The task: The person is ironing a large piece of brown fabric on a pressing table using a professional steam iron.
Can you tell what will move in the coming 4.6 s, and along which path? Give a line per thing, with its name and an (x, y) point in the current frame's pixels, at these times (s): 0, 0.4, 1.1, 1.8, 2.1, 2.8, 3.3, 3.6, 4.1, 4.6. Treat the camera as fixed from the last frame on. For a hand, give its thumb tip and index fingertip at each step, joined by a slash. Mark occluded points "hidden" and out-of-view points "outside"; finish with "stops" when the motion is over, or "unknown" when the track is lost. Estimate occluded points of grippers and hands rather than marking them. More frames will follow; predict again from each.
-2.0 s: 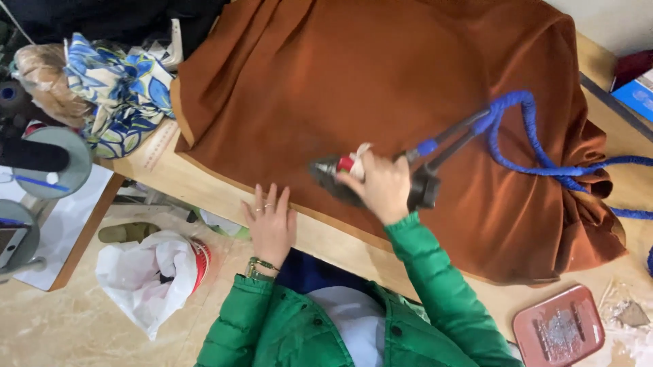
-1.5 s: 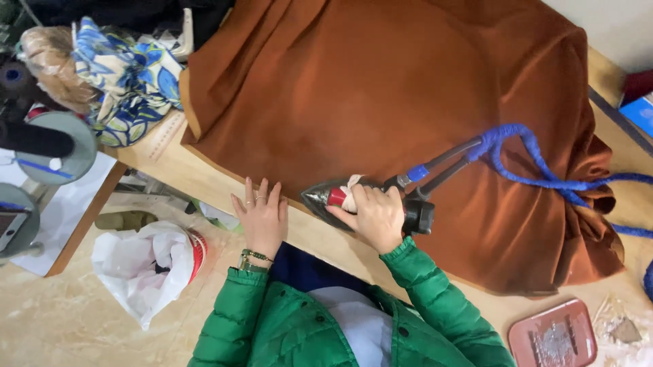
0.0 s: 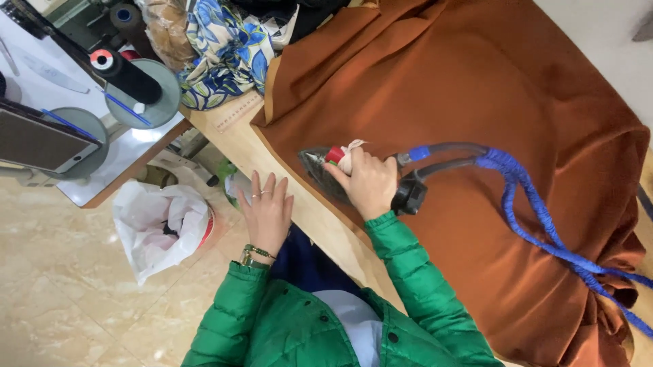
steam iron with blue hose: (359, 179) (440, 154) (540, 279) (574, 273) (550, 324) (564, 325) (589, 271) (574, 292) outside outside
left hand: (292, 197)/(287, 181) (340, 239)/(351, 209) (375, 248)/(386, 217) (383, 269)/(391, 238) (386, 267)/(394, 238) (383, 265)/(394, 237) (380, 264)/(395, 238) (377, 261)/(396, 237) (381, 261)/(396, 234) (388, 262)/(396, 238)
right hand: (325, 165)/(357, 159) (402, 129)/(433, 125) (452, 256)/(481, 262) (492, 226)/(523, 233) (447, 292)/(474, 294) (455, 288)/(480, 292) (503, 220)/(532, 228) (477, 248)/(509, 251) (510, 366)/(528, 355) outside

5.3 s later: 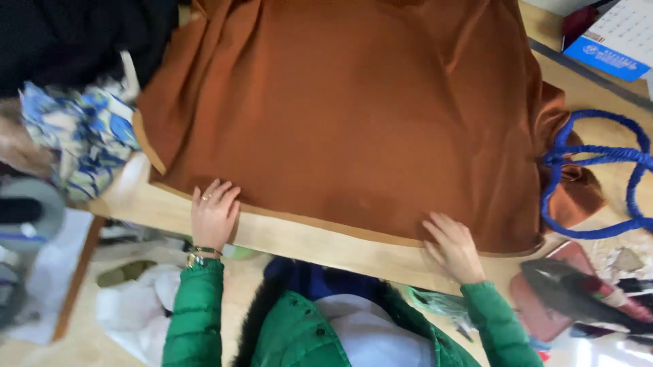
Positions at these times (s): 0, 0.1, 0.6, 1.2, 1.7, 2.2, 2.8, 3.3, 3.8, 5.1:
large brown fabric: (352, 117) (352, 117) (358, 102) (354, 109) (357, 100) (353, 89) (329, 155) (323, 116) (318, 85) (337, 139)
left hand: (239, 200)/(240, 189) (230, 197)/(233, 186) (218, 164)/(220, 159) (207, 197)/(214, 193) (194, 199)/(180, 194) (189, 136)/(203, 140) (56, 158)/(65, 154) unknown
right hand: (425, 239)/(424, 222) (408, 238)/(403, 219) (430, 227)/(427, 222) (419, 241)/(415, 234) (466, 259)/(472, 261) (519, 212)/(505, 211) (530, 252)/(549, 240) unknown

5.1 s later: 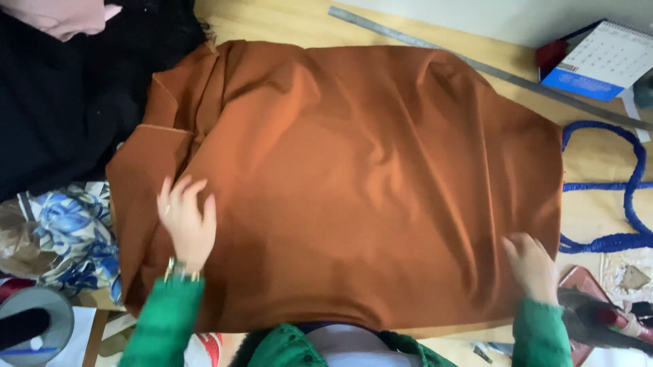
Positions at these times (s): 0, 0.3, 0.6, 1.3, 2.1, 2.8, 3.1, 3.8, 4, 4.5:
large brown fabric: (342, 194) (342, 194) (338, 181) (341, 172) (345, 170) (340, 180) (339, 177) (328, 176) stops
left hand: (204, 195)/(201, 183) (216, 101)/(194, 75) (223, 88)/(196, 57) (169, 30)/(170, 19) (283, 76)/(269, 54) (266, 248)/(251, 223) (263, 262)/(243, 236) (345, 343)/(340, 332) (385, 339)/(385, 316) (423, 366)/(425, 354)
right hand: (505, 238)/(509, 238) (468, 140)/(476, 131) (457, 74)/(463, 58) (487, 58)/(487, 50) (433, 96)/(441, 78) (444, 244)/(461, 228) (450, 261)/(465, 245) (474, 319)/(497, 302) (579, 329)/(628, 322) (622, 317)/(627, 321)

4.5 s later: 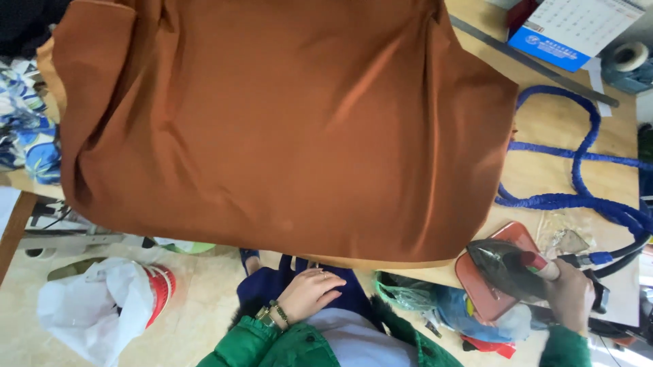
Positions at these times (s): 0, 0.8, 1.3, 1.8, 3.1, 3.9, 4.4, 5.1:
steam iron with blue hose: (531, 275) (376, 202) (353, 196) (360, 238) (341, 233) (356, 184) (351, 196) (359, 93)
left hand: (340, 293)/(344, 284) (328, 292)/(333, 278) (344, 293)/(346, 282) (268, 250)/(265, 236) (254, 245)/(254, 255) (274, 253)/(278, 256) (307, 254)/(309, 262) (234, 202)/(233, 182)
right hand: (546, 272)/(550, 276) (366, 196)/(378, 191) (324, 191)/(341, 170) (334, 246)/(352, 228) (313, 247)/(329, 225) (326, 179)/(348, 161) (321, 189)/(347, 177) (342, 60)/(370, 72)

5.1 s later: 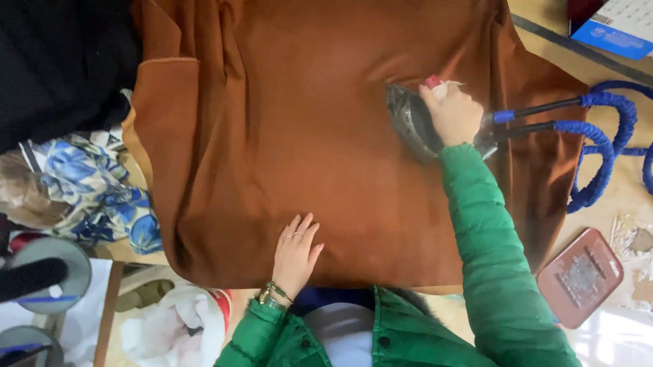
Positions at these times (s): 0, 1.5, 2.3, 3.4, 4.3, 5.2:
steam iron with blue hose: (434, 120) (441, 120) (369, 75) (389, 12) (329, 54) (327, 19)
left hand: (322, 244)/(317, 225) (327, 119)/(320, 95) (317, 113)/(306, 93) (268, 63)/(253, 45) stops
right hand: (418, 91)/(445, 98) (428, 99)/(456, 96) (344, 52)/(371, 48) outside (300, 36)/(327, 30) outside

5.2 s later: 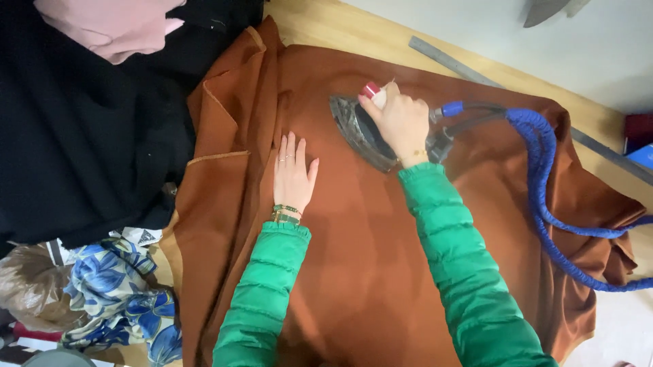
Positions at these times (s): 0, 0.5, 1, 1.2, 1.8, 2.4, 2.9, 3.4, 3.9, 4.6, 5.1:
steam iron with blue hose: (386, 129) (389, 125) (400, 95) (412, 105) (415, 216) (456, 222) (473, 178) (450, 161) (452, 105) (370, 101) (382, 95)
left hand: (317, 159)/(302, 141) (321, 160)/(305, 139) (318, 159)/(306, 138) (319, 159)/(306, 139) (345, 192)/(328, 167) (368, 254)/(358, 223) (385, 246)/(375, 212) (346, 179)/(331, 151) (346, 176)/(334, 151) (347, 177)/(334, 152) (351, 184)/(336, 155)
right hand: (359, 101)/(390, 103) (362, 97)/(394, 96) (380, 56)/(406, 67) (395, 64)/(421, 77) (395, 185)/(421, 187) (435, 194)/(464, 200) (456, 146)/(483, 150) (428, 134)/(457, 133) (434, 70)/(457, 76) (338, 70)/(368, 70) (350, 61)/(380, 65)

